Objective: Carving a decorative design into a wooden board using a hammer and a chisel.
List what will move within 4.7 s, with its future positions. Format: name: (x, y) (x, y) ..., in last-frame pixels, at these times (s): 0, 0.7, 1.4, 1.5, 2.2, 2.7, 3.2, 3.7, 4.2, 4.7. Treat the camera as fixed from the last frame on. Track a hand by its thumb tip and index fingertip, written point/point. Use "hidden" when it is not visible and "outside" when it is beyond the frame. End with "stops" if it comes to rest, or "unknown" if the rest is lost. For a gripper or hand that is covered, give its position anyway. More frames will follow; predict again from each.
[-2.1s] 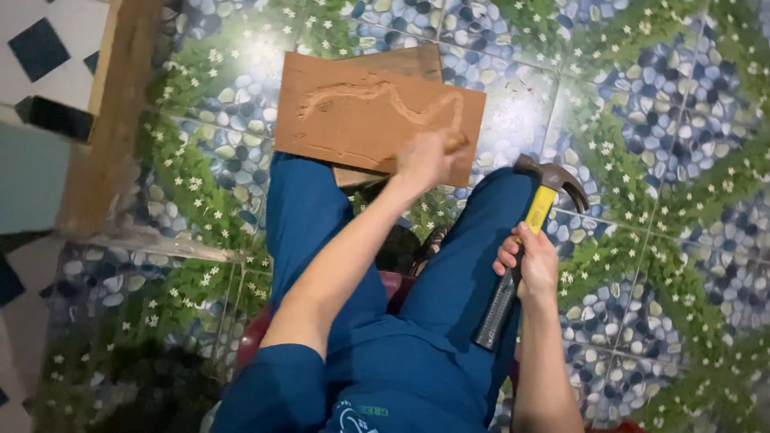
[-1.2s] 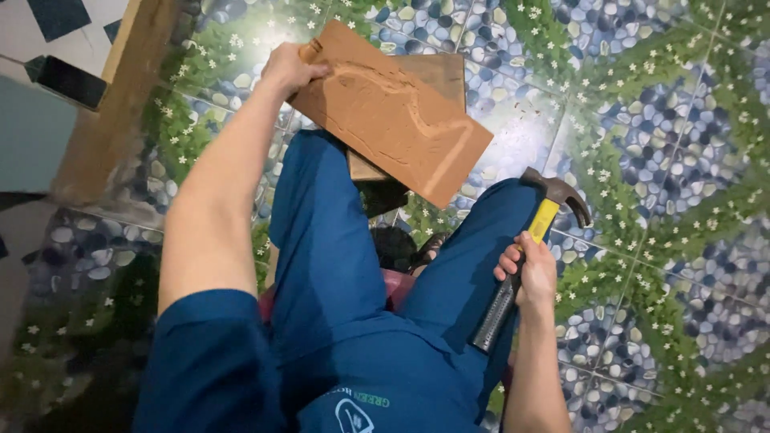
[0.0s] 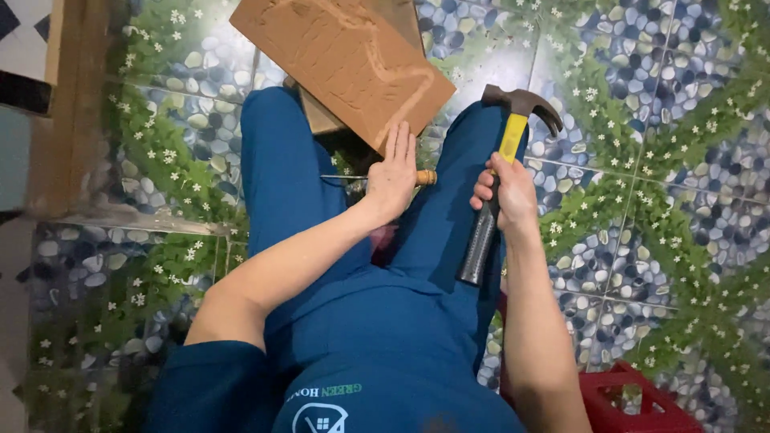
chisel with wooden handle: (383, 178) (464, 128) (485, 105) (485, 104) stops
claw hammer with yellow and black handle: (500, 171) (544, 200) (548, 209) (558, 208) (556, 205) (565, 208) (563, 205) (537, 204) (548, 203) (542, 204)
left hand: (401, 170)/(411, 136) (495, 134)/(496, 133) (510, 116)/(513, 113) (509, 112)/(512, 112) (502, 112)/(511, 110) (501, 114)/(509, 111) stops
right hand: (494, 154)/(489, 162) (536, 183)/(530, 193) (541, 202)/(532, 207) (553, 201)/(543, 206) (548, 195)/(542, 203) (560, 197)/(552, 204) (556, 195)/(548, 203) (531, 191)/(525, 201) (541, 194)/(534, 198) (533, 192)/(528, 201)

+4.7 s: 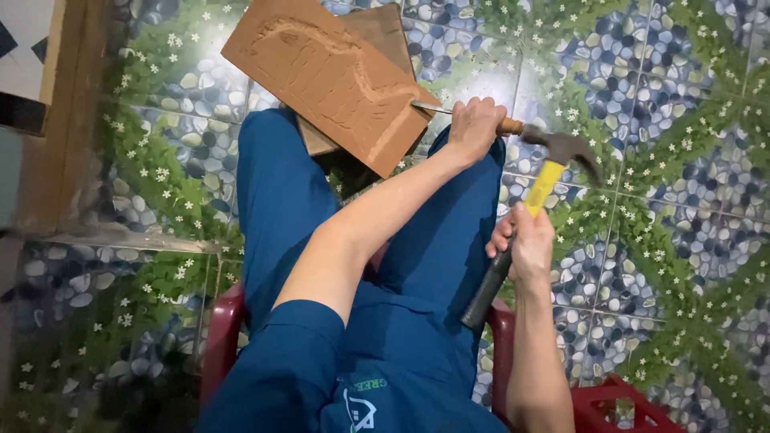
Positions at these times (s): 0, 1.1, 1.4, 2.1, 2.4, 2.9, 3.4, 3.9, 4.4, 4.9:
chisel with wooden handle: (468, 115) (463, 115) (464, 116) (467, 111) (473, 110) (473, 109) (471, 104) (452, 128) (436, 167) (382, 183)
claw hammer with yellow and black handle: (528, 214) (532, 217) (538, 215) (540, 209) (537, 213) (540, 209) (539, 213) (528, 221) (516, 249) (494, 254)
left hand: (489, 133)/(495, 124) (482, 128)/(490, 123) (487, 131)/(494, 124) (486, 123)/(493, 119) (499, 122)/(499, 117) (496, 125)/(498, 118) (498, 115)/(497, 113) (484, 139)/(479, 141) (466, 179)/(465, 174) (412, 186)/(377, 143)
right hand: (520, 202)/(515, 211) (524, 206)/(517, 214) (530, 206)/(521, 213) (530, 200)/(524, 208) (529, 203)/(523, 209) (531, 200)/(525, 207) (529, 201)/(525, 209) (517, 213)/(514, 221) (506, 237)/(501, 244) (485, 236)/(481, 241)

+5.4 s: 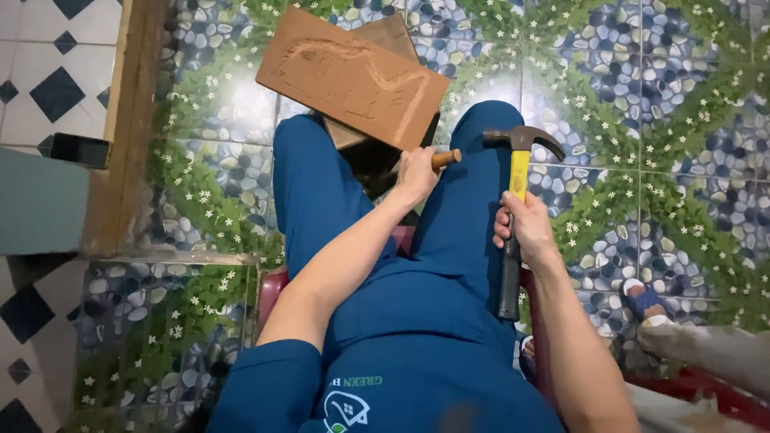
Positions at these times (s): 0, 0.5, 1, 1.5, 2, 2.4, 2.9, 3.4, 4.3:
chisel with wooden handle: (415, 166) (414, 173) (411, 173) (425, 172) (471, 148) (465, 142) stops
claw hammer with yellow and black handle: (515, 209) (516, 208) (518, 206) (517, 204) (554, 199) (561, 197) (565, 194) (570, 195) (561, 205)
left hand: (439, 167)/(440, 153) (432, 175)/(413, 130) (425, 180)/(403, 131) (442, 171)/(444, 145) (489, 163)/(494, 146) (487, 155)/(487, 141) (483, 148)/(482, 139) (483, 148)/(481, 141) (486, 157)/(488, 142)
right hand: (505, 192)/(503, 198) (505, 193)/(503, 199) (507, 189)/(505, 197) (507, 190)/(504, 197) (547, 188)/(542, 194) (554, 191)/(549, 196) (553, 191)/(550, 200) (559, 191)/(553, 200) (554, 199)/(547, 202)

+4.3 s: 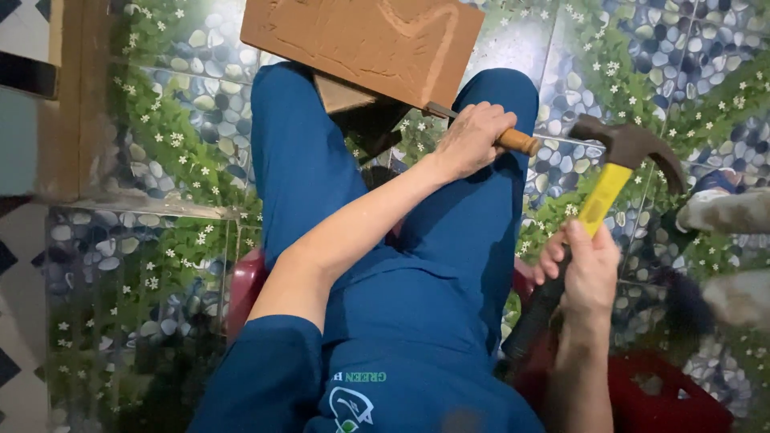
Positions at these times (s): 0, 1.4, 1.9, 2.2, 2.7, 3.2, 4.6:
claw hammer with yellow and black handle: (585, 230) (582, 232) (601, 233) (564, 235) (572, 231) (579, 234) (570, 234)
left hand: (504, 147)/(511, 132) (504, 143)/(504, 131) (502, 148)/(506, 136) (501, 145)/(503, 134) (500, 136)/(504, 124) (505, 143)/(505, 134) (499, 144)/(492, 140)
right hand: (577, 221)/(568, 224) (574, 226)/(568, 229) (589, 229)/(581, 231) (557, 227)/(551, 232) (566, 224)/(559, 227) (569, 224)/(563, 227) (559, 224)/(555, 230)

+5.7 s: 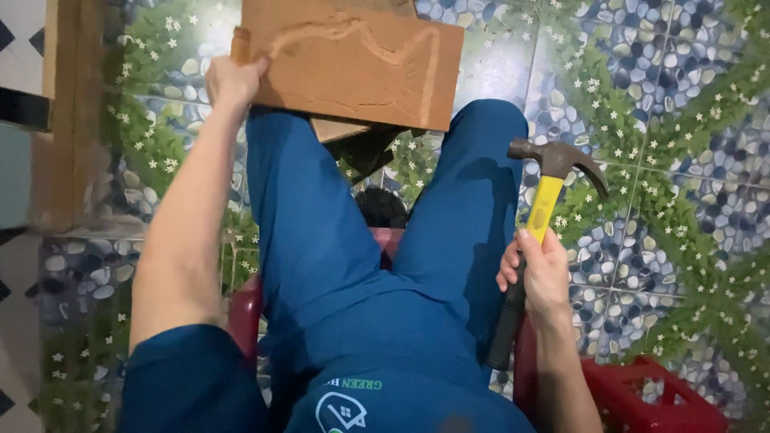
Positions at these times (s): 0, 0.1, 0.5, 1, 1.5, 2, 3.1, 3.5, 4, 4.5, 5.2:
chisel with wooden handle: (236, 79) (232, 93) (219, 130) (448, 144) (472, 141) (472, 138) (475, 138) (478, 135) (479, 130) (467, 135) (221, 27)
claw hammer with yellow and black handle: (532, 239) (534, 229) (519, 201) (546, 218) (573, 221) (557, 230) (559, 241) (564, 237) (555, 228) (560, 225) (546, 226)
left hand: (267, 62)/(248, 78) (262, 76)/(250, 84) (246, 123)/(227, 120) (478, 174)/(480, 153) (502, 171)/(499, 153) (502, 167)/(500, 148) (504, 167)/(501, 151) (509, 160)/(512, 143) (508, 142)/(513, 131) (498, 162)/(500, 145) (270, 23)/(241, 30)
right hand: (520, 230)/(518, 237) (520, 222)/(520, 232) (507, 190)/(505, 197) (538, 210)/(530, 213) (563, 221)/(553, 222) (550, 226)/(543, 230) (549, 239)/(540, 241) (554, 234)/(548, 236) (547, 221)/(542, 225) (549, 220)/(544, 224) (532, 217)/(534, 228)

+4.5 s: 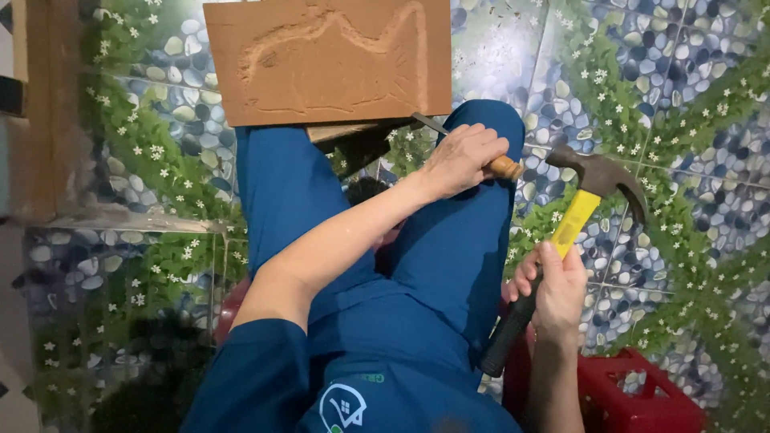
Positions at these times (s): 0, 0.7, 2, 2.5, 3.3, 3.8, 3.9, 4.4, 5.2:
carved brown wooden board: (331, 60) (334, 67) (381, 87) (386, 92) (369, 105) (369, 92) stops
chisel with wooden handle: (467, 143) (203, 18) (300, 191) (334, 96) (400, 22) (495, 34) (496, 30) (493, 24) (488, 39)
claw hammer with yellow and black handle: (558, 248) (544, 247) (559, 252) (551, 250) (552, 232) (602, 194) (596, 191) (601, 161) (600, 118)
left hand: (498, 173)/(501, 157) (257, 13)/(225, 20) (332, 164)/(305, 156) (365, 82)/(364, 62) (424, 10)/outside (529, 58)/(537, 29) (523, 52)/(536, 26) (500, 46)/(531, 22) (511, 59)/(527, 33)
right hand: (547, 242)/(542, 245) (531, 238)/(531, 249) (549, 240)/(549, 249) (540, 236)/(539, 249) (543, 223)/(536, 231) (592, 188)/(581, 193) (589, 185)/(577, 190) (592, 158)/(580, 165) (592, 109)/(581, 117)

